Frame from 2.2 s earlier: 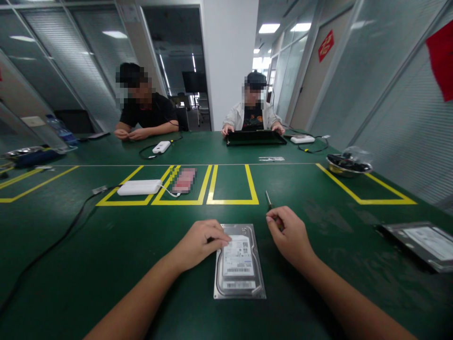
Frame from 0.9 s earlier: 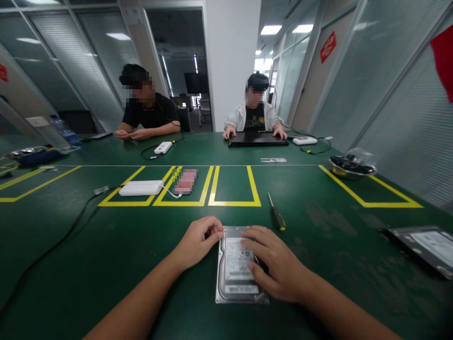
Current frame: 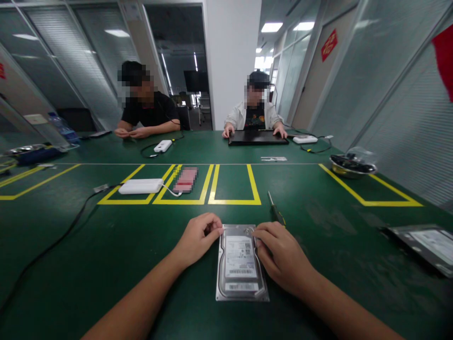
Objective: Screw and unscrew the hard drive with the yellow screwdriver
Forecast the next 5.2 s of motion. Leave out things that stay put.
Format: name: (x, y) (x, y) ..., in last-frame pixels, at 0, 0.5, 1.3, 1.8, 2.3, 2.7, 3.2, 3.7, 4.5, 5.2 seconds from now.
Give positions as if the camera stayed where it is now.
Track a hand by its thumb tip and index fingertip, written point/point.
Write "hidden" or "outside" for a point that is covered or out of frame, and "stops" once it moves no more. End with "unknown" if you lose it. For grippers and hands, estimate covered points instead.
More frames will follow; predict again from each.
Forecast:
silver hard drive with white label: (241, 260) (241, 260) (241, 260) (241, 260) (239, 260) (239, 260) (242, 269) stops
right hand: (260, 242)/(251, 237) (260, 243)/(251, 238) (247, 270)/(236, 255) (235, 301)/(226, 255) (230, 312)/(225, 254) (231, 312)/(225, 255) (233, 323)/(226, 262) stops

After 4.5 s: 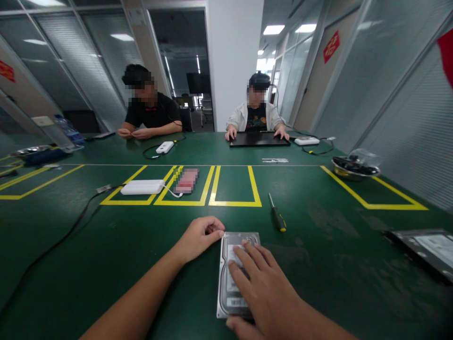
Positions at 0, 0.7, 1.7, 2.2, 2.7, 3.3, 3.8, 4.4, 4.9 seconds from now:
yellow and black screwdriver: (277, 216) (277, 216) (274, 212) (285, 206) (276, 198) (257, 182) (237, 201) (236, 204) (235, 205)
right hand: (233, 329)/(225, 266) (233, 329)/(225, 264) (278, 226)/(278, 216) (281, 206)/(280, 202) unknown

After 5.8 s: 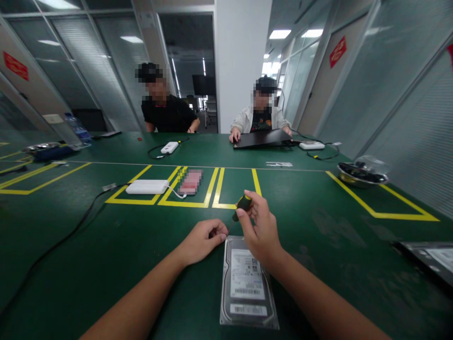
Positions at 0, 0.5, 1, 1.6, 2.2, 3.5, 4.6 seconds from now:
yellow and black screwdriver: (240, 210) (240, 209) (240, 209) (236, 213) (235, 214) (233, 216) (231, 214)
right hand: (240, 213)/(244, 193) (241, 213)/(244, 192) (241, 214)/(244, 193) (238, 216)/(237, 199) (237, 216)/(235, 199) (234, 214)/(230, 204) (229, 207)/(229, 201)

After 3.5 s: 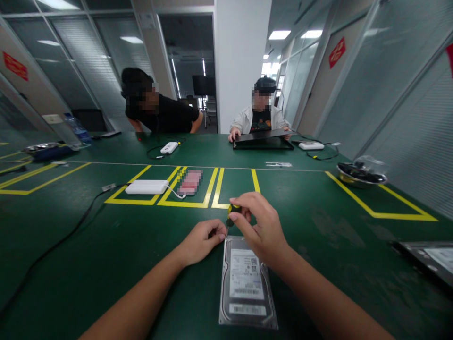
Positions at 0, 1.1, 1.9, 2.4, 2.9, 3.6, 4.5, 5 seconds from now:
right hand: (233, 214)/(229, 204) (228, 207)/(228, 201) (228, 207)/(220, 201) (228, 205)/(224, 200) (230, 204)/(224, 201) (227, 206)/(224, 201) (230, 206)/(223, 202) (226, 207)/(221, 201)

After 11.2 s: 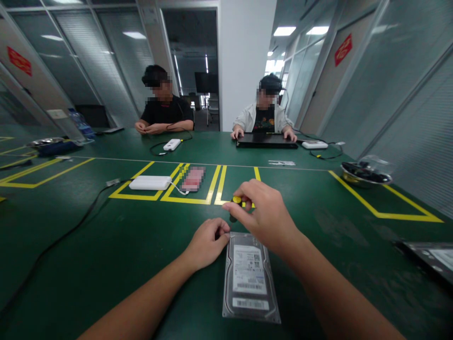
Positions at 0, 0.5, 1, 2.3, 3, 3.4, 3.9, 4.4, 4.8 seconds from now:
right hand: (225, 204)/(237, 204) (230, 203)/(225, 193) (234, 203)/(220, 195) (236, 201)/(223, 193) (226, 205)/(231, 200) (230, 203)/(233, 199) (225, 208)/(231, 203) (229, 205)/(226, 199) (234, 203)/(223, 192)

